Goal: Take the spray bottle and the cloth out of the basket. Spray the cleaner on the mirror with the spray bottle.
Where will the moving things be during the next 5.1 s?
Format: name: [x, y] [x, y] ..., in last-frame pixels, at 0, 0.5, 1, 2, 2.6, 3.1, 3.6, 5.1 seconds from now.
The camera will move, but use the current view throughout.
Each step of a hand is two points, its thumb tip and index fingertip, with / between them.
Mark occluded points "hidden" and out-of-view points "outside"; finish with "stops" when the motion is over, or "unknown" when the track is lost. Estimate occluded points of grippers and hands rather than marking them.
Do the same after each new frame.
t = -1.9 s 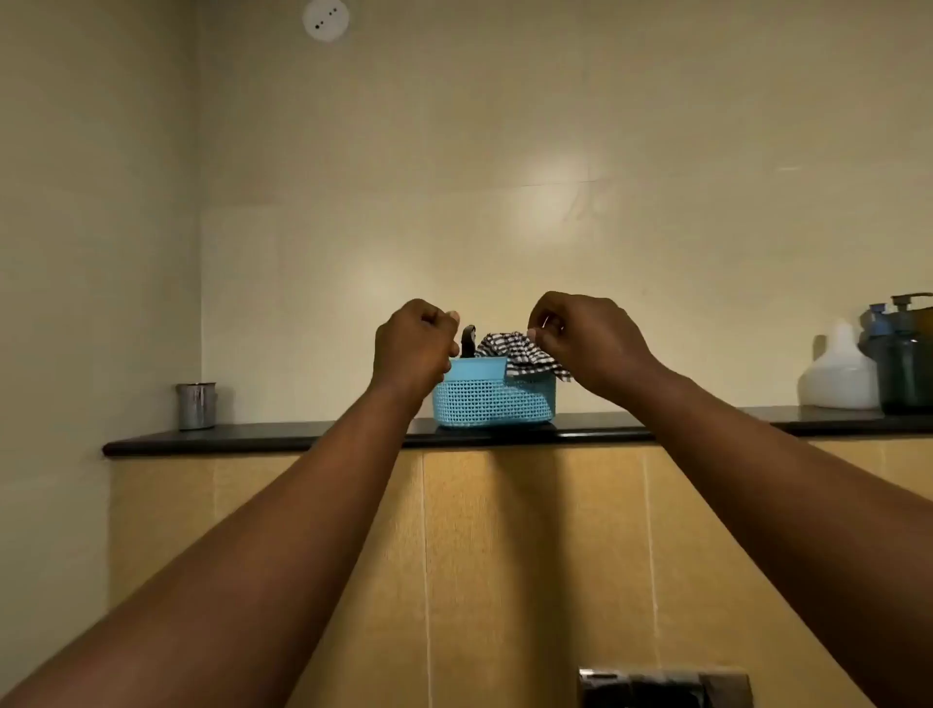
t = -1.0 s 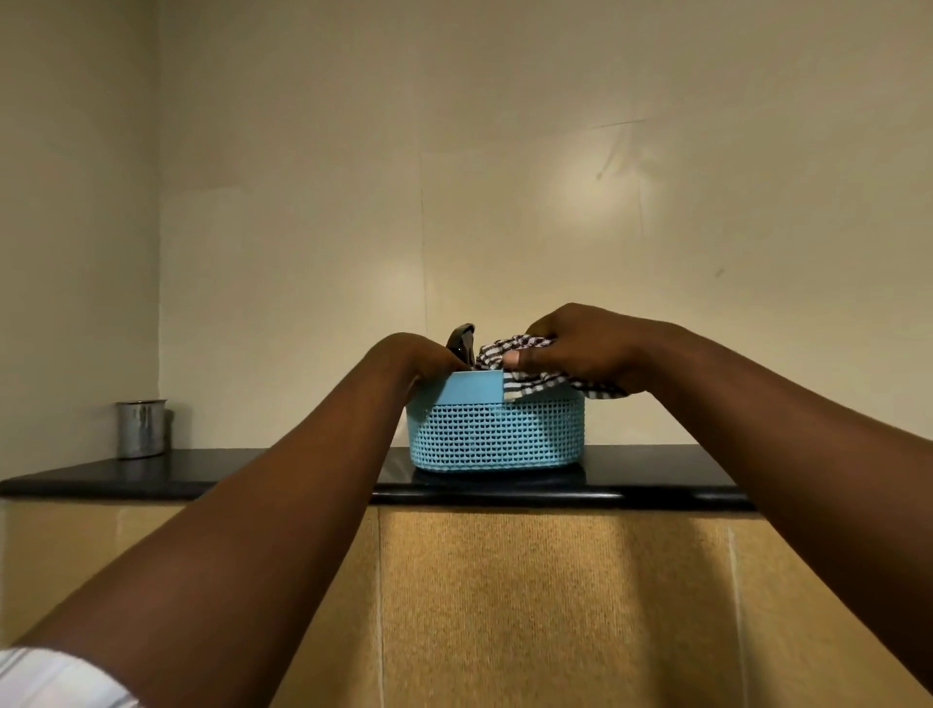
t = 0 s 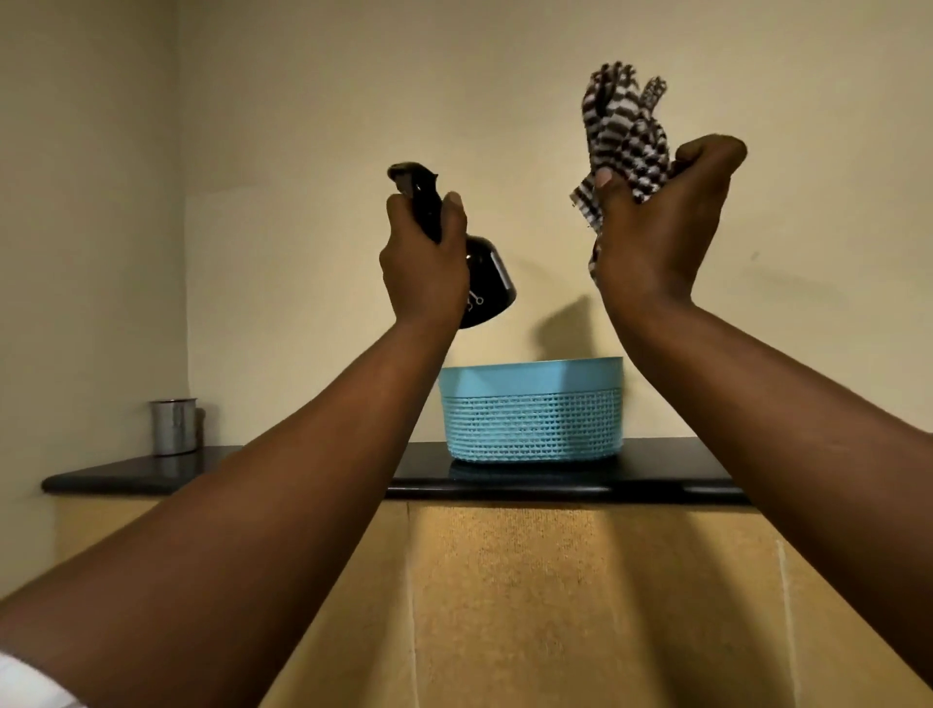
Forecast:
black spray bottle: [464, 260] [158, 284] hidden hidden hidden hidden hidden hidden
black-and-white checkered cloth: [622, 146] [304, 196] hidden hidden hidden hidden hidden hidden
left hand: [450, 192]/[435, 212] [175, 238]/[76, 213] unknown
right hand: [618, 174]/[676, 156] [316, 252]/[358, 207] unknown

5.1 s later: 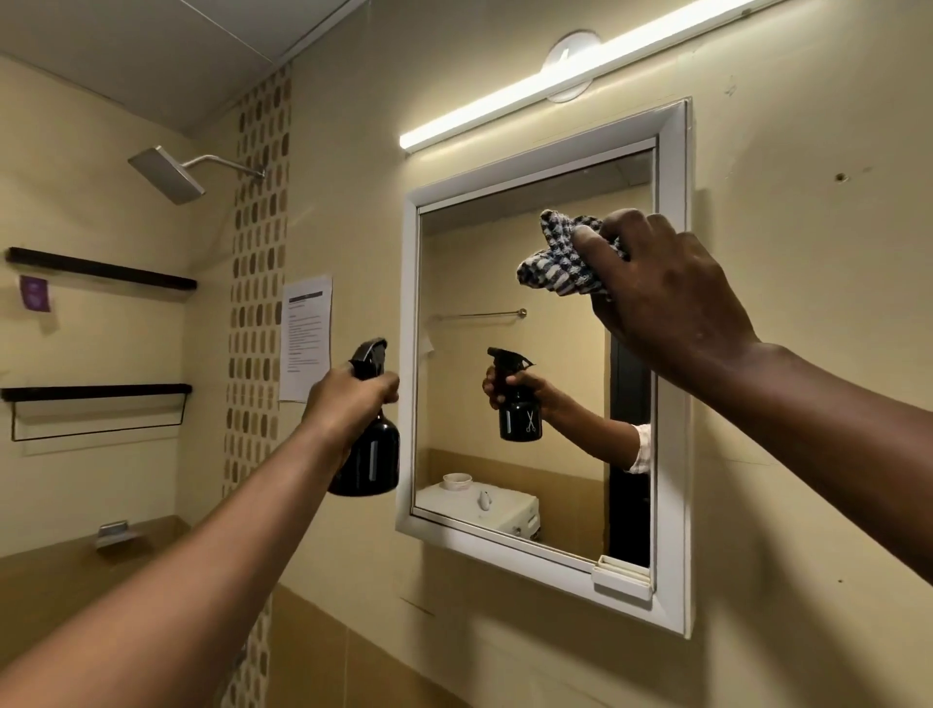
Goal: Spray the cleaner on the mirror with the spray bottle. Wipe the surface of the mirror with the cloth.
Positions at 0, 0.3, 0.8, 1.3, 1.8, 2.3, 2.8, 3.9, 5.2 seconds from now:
black spray bottle: [364, 426] [355, 476] [344, 623] outside outside outside [653, 613] [553, 527] [588, 521]
black-and-white checkered cloth: [566, 258] [556, 255] [556, 269] [553, 279] [577, 271] [617, 250] [644, 227] [667, 515] [661, 309]
left hand: [394, 382]/[392, 379] [383, 432]/[383, 431] [379, 567]/[380, 561] [420, 670]/[419, 663] outside/[561, 704] [666, 638]/[657, 626] [693, 543]/[681, 544] [590, 453]/[592, 447] [621, 450]/[625, 445]
right hand: [600, 287]/[591, 223] [592, 283]/[579, 222] [591, 291]/[579, 233] [586, 299]/[575, 245] [612, 291]/[597, 236] [657, 271]/[639, 210] [690, 249]/[672, 185] [700, 525]/[630, 520] [675, 356]/[639, 297]

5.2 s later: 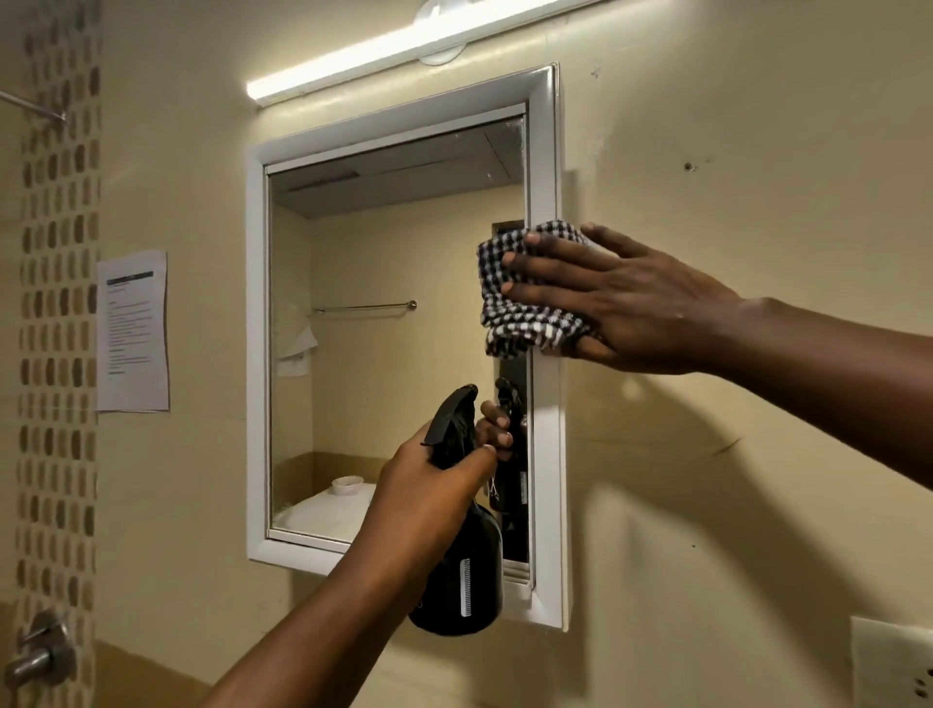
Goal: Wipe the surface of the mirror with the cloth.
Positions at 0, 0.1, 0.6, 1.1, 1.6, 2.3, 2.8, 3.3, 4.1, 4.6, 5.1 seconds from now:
black spray bottle: [458, 528] [457, 528] [457, 529] [431, 548] [362, 542] [218, 520] [210, 520] [206, 548] [184, 617] [176, 655] [299, 616]
black-and-white checkered cloth: [532, 288] [533, 265] [524, 143] [523, 116] [494, 108] [330, 148] [283, 154] [278, 174] [280, 422] [286, 516] [404, 551]
left hand: [493, 443]/[498, 438] [489, 443]/[495, 435] [488, 444]/[487, 419] [461, 458]/[458, 437] [398, 456]/[403, 441] [241, 463]/[249, 454] [232, 477]/[236, 466] [225, 495]/[230, 486] [216, 522]/[214, 516] [214, 550]/[213, 541] [324, 526]/[324, 512]
right hand: [547, 338]/[511, 275] [545, 316]/[511, 252] [530, 189]/[516, 110] [514, 161]/[492, 59] [475, 153]/[446, 59] [310, 181]/[282, 119] [254, 190]/[230, 144] [249, 223]/[224, 181] [243, 469]/[221, 437] [258, 571]/[220, 541] [366, 629]/[334, 595]

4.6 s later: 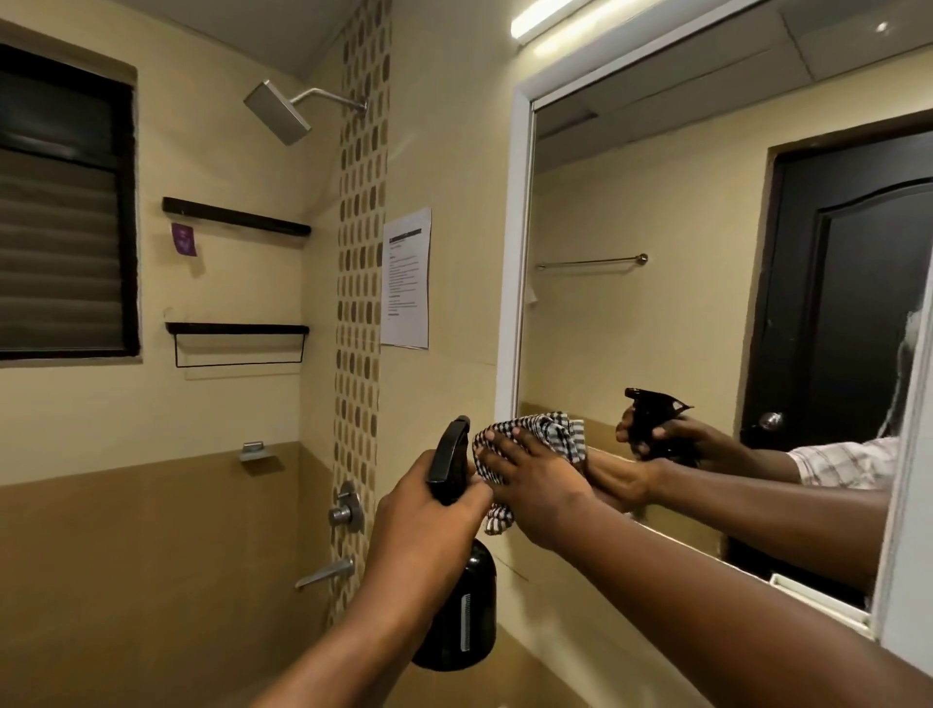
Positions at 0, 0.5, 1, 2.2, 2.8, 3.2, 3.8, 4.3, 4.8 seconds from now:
black spray bottle: [456, 562] [560, 568] [649, 582] outside outside outside outside [815, 693] [831, 576]
black-and-white checkered cloth: [528, 460] [657, 531] [763, 584] outside outside [833, 612] outside outside outside
left hand: [484, 479]/[483, 471] [586, 484]/[585, 469] [684, 493]/[680, 480] outside/[835, 698] outside [644, 625]/[648, 607] [690, 617]/[692, 598] [849, 592]/[865, 574] [900, 456]/[888, 439]
right hand: [503, 504]/[472, 468] [612, 599]/[575, 551] [726, 673]/[683, 610] outside outside [802, 679]/[752, 598] outside/[871, 659] outside outside

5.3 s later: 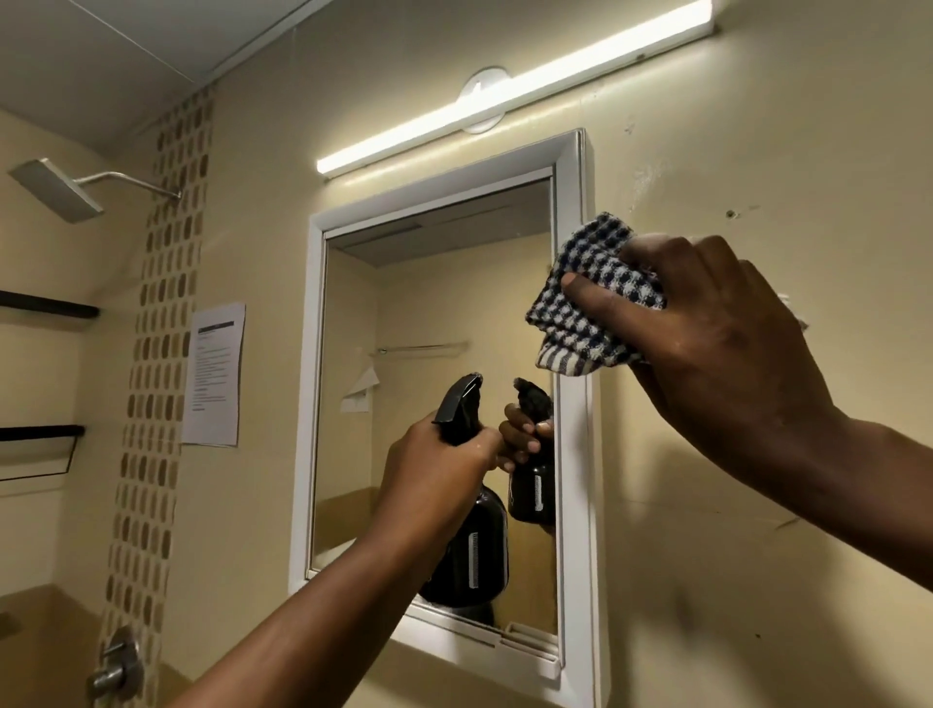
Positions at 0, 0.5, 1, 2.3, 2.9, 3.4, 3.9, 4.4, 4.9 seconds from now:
black spray bottle: [465, 507] [465, 393] [402, 318] [259, 556] outside [372, 647] [309, 583] [276, 669] [318, 669]
black-and-white checkered cloth: [601, 296] [603, 316] [552, 325] [467, 347] [467, 365] [500, 358] [500, 351] [524, 611] [519, 484]
left hand: [496, 427]/[505, 443] [504, 327]/[509, 334] [433, 267]/[434, 274] [305, 491]/[310, 495] [340, 699]/[341, 681] [426, 551]/[422, 554] [352, 495]/[350, 501] [326, 574]/[321, 573] [364, 593]/[357, 592]
right hand: [630, 333]/[596, 260] [641, 367]/[601, 289] [589, 372]/[545, 291] [501, 390]/[457, 318] [502, 406]/[454, 337] [534, 397]/[487, 331] [533, 393]/[491, 320] [518, 670]/[477, 629] [507, 547]/[478, 477]

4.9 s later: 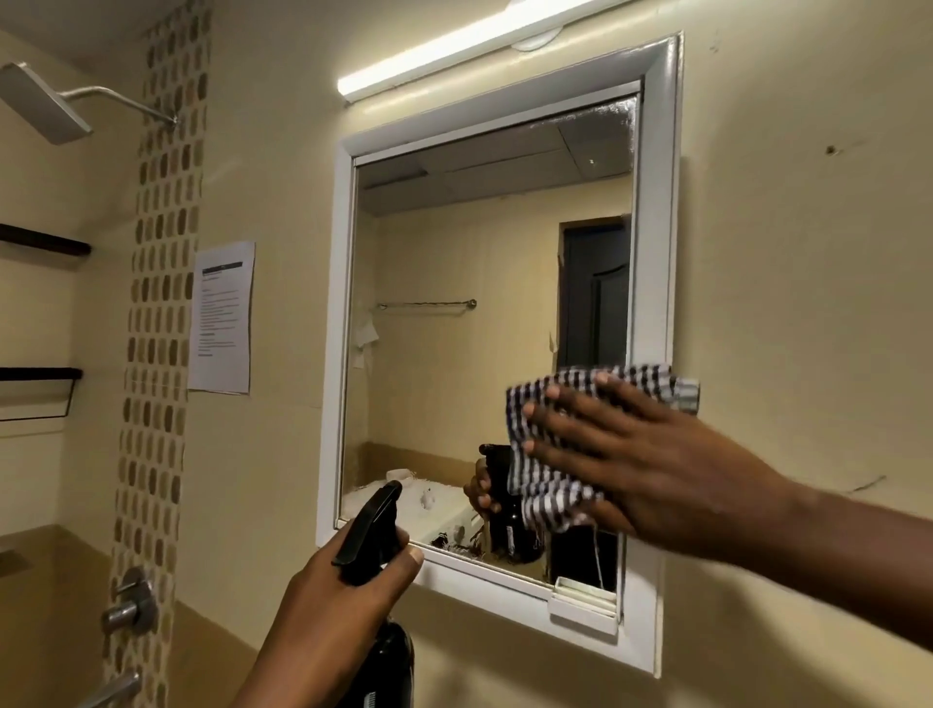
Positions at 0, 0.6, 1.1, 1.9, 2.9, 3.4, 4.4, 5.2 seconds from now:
black spray bottle: [373, 620] [344, 611] [315, 601] [289, 587] [286, 647] [353, 644] [358, 613] [258, 630]
black-and-white checkered cloth: [583, 438] [591, 146] [528, 158] [398, 190] [403, 505] [557, 536] [574, 415] [364, 381]
left hand: [418, 546]/[409, 544] [392, 555]/[383, 545] [365, 565]/[358, 544] [327, 538]/[321, 536] [335, 559]/[325, 552] [396, 556]/[389, 546] [394, 541]/[390, 537] [304, 598]/[301, 551]
right hand: [571, 503]/[537, 430] [543, 193]/[533, 120] [479, 199]/[468, 136] [359, 227]/[353, 173] [377, 563]/[345, 512] [564, 605]/[505, 564] [606, 466]/[536, 430] [362, 414]/[327, 392]

